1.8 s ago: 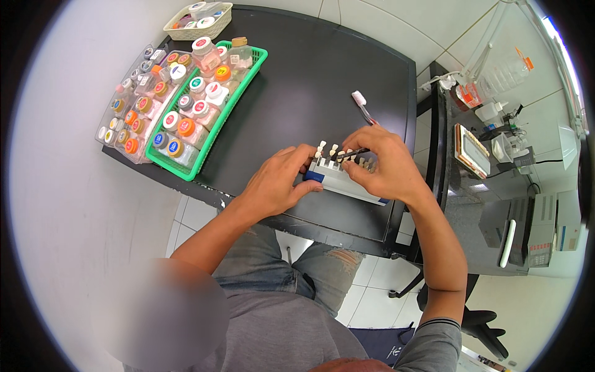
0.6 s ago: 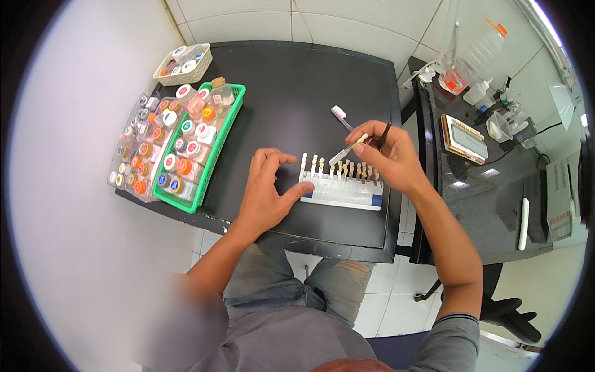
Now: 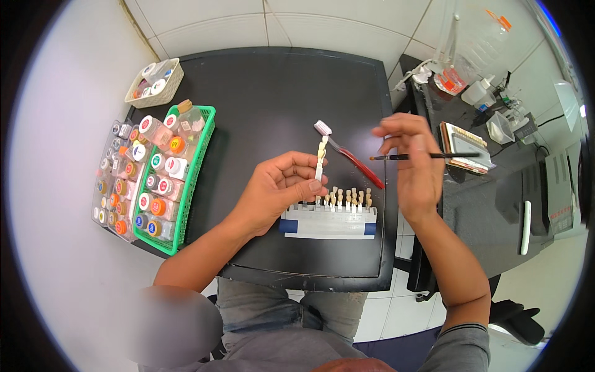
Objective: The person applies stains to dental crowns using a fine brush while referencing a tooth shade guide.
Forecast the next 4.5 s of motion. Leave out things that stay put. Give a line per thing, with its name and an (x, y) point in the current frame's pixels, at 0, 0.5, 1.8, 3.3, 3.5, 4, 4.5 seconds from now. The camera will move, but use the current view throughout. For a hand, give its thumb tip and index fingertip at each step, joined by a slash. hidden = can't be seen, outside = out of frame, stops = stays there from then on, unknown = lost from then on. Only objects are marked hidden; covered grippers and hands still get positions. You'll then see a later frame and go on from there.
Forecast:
fine black-handled brush: (425, 156) (402, 170) (393, 197) (368, 182) (375, 159) (401, 169) (381, 165)
three-tooth shade tab: (321, 159) (323, 161) (330, 173) (320, 177) (322, 176) (317, 174) (322, 167)
left hand: (318, 183)/(322, 165) (308, 178)/(319, 158) (316, 191)/(326, 173) (318, 189)/(319, 184) (319, 188)/(315, 183) (316, 181)/(316, 180) (319, 188)/(319, 170)
right hand: (412, 135)/(382, 134) (383, 178)/(374, 159) (358, 186)/(357, 178) (356, 171)/(348, 145) (366, 162)/(361, 132) (375, 155)/(371, 145) (363, 159)/(356, 149)

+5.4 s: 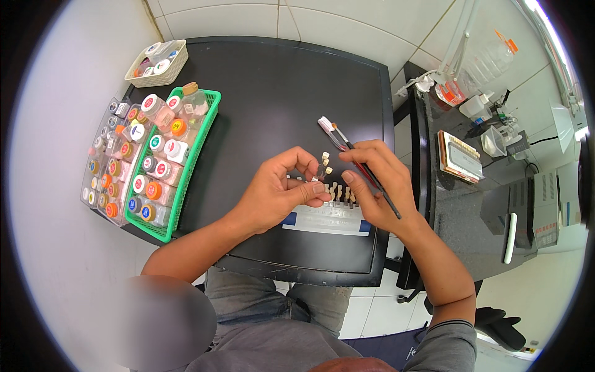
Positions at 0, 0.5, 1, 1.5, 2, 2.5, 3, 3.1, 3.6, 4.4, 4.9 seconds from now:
fine black-handled brush: (367, 170) (405, 184) (381, 189) (380, 198) (391, 179) (403, 179) (396, 187) (399, 179) (412, 182) (396, 182) (405, 180)
three-tooth shade tab: (322, 171) (315, 160) (321, 160) (324, 163) (324, 167) (324, 166) (325, 170) (324, 169) (328, 174) stops
left hand: (322, 186)/(316, 175) (318, 175)/(318, 165) (319, 181)/(324, 162) (321, 185)/(327, 166) (322, 189)/(332, 169) (321, 190)/(331, 168) (320, 190)/(332, 170) (319, 191)/(332, 169) (316, 195)/(333, 167) stops
right hand: (349, 174)/(348, 157) (375, 178)/(375, 165) (347, 184)/(348, 180) (346, 189)/(347, 185) (363, 172)/(364, 170) (369, 173)/(370, 172) (364, 175)/(363, 175) (367, 173)/(368, 172) (378, 172)/(380, 170) (363, 175)/(364, 175) (372, 174)/(372, 175)

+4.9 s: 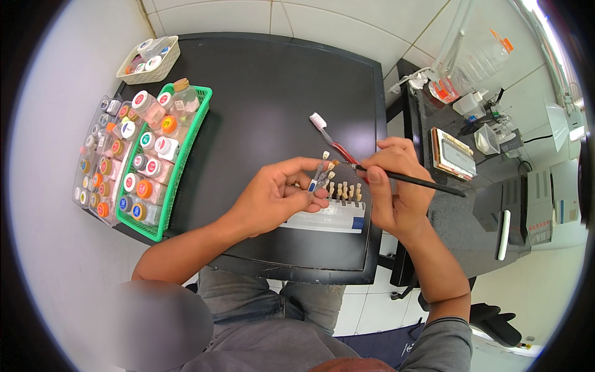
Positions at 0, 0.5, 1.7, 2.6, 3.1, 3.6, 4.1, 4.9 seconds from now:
fine black-handled brush: (398, 177) (401, 178) (395, 186) (400, 175) (399, 171) (382, 193) stops
three-tooth shade tab: (321, 174) (322, 178) (323, 185) (324, 186) (324, 183) (324, 183) (323, 181) (323, 177)
right hand: (364, 171)/(365, 172) (362, 168)/(363, 167) (367, 170)/(366, 172) (368, 166)/(367, 170) (369, 162)/(367, 165) (355, 176)/(357, 178) (349, 184)/(353, 187) (349, 181)/(351, 187)

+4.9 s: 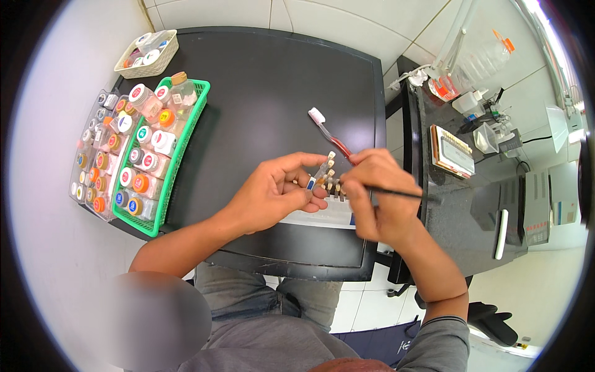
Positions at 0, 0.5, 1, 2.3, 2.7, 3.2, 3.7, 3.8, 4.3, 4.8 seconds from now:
fine black-handled brush: (383, 191) (391, 176) (396, 175) (404, 170) (401, 169) (403, 169) (407, 175) (397, 176) (403, 168) (413, 165)
right hand: (349, 177)/(351, 182) (358, 167)/(360, 171) (362, 165)/(365, 169) (374, 160)/(374, 164) (371, 158)/(372, 163) (368, 163)/(369, 166) (373, 164)/(376, 170) (364, 166)/(365, 171) (370, 159)/(373, 165) (378, 151)/(379, 154)

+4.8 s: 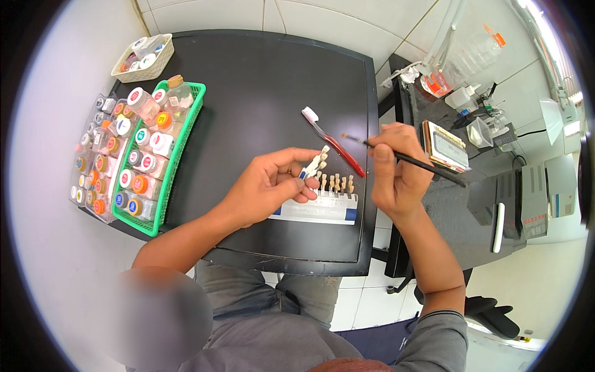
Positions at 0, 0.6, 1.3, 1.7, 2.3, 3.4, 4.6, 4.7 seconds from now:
fine black-handled brush: (404, 157) (356, 171) (364, 172) (358, 179) (377, 165) (357, 156) (351, 166) (349, 167)
three-tooth shade tab: (314, 165) (313, 160) (325, 161) (322, 170) (327, 157) (325, 166) (320, 173) (319, 174)
left hand: (301, 184)/(318, 155) (305, 164)/(314, 152) (312, 165)/(313, 163) (312, 175)/(310, 173) (312, 163)/(315, 159) (288, 208)/(282, 165) (292, 205)/(287, 168) (292, 204)/(287, 168)
right hand: (370, 145)/(371, 148) (334, 167)/(329, 144) (333, 167)/(331, 141) (324, 175)/(327, 162) (337, 164)/(337, 146) (335, 157)/(333, 145) (342, 162)/(329, 154) (341, 163)/(329, 155)

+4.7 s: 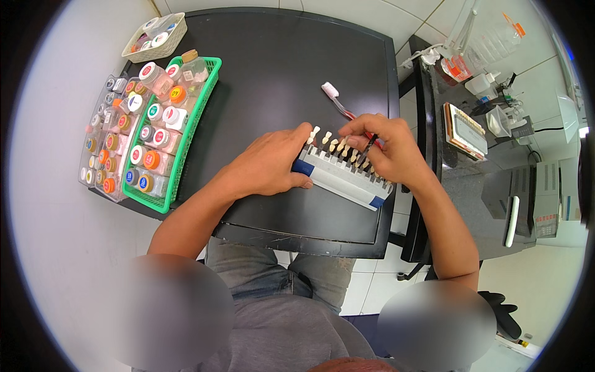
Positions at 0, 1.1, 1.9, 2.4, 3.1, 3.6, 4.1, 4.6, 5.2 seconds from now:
fine black-handled brush: (369, 145) (361, 140) (365, 140) (375, 142) (390, 146) (379, 147) (373, 142) (376, 148) (381, 130)
three-tooth shade tab: hidden (345, 155) (349, 148) (365, 122) (349, 135) (340, 133) (345, 128) (350, 128) (341, 124)
left hand: (308, 182)/(304, 144) (308, 182)/(304, 143) (308, 182)/(303, 143) (308, 183)/(302, 147) (332, 157)/(330, 132) (325, 143)/(331, 131) (329, 139)/(337, 130) (335, 145)/(341, 136) (331, 138)/(338, 126)
right hand: (360, 140)/(348, 132) (353, 153)/(355, 142) (352, 148)/(356, 142) (371, 117)/(374, 119) (358, 135)/(362, 132) (361, 133)/(359, 130) (358, 129)/(360, 128) (367, 136)/(359, 124) (369, 130)/(352, 112)

